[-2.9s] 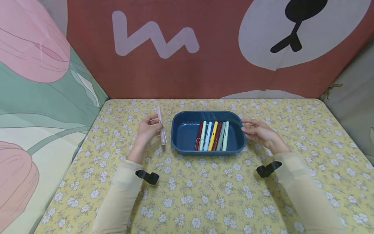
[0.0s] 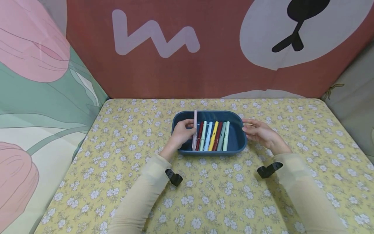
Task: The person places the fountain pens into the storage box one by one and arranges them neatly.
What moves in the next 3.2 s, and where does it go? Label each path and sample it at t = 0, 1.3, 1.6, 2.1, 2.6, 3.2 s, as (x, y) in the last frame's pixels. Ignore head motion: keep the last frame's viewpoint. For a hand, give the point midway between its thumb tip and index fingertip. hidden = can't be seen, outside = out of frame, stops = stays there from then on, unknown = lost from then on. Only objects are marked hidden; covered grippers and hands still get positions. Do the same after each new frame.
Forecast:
left hand: (197, 125) (197, 132) stops

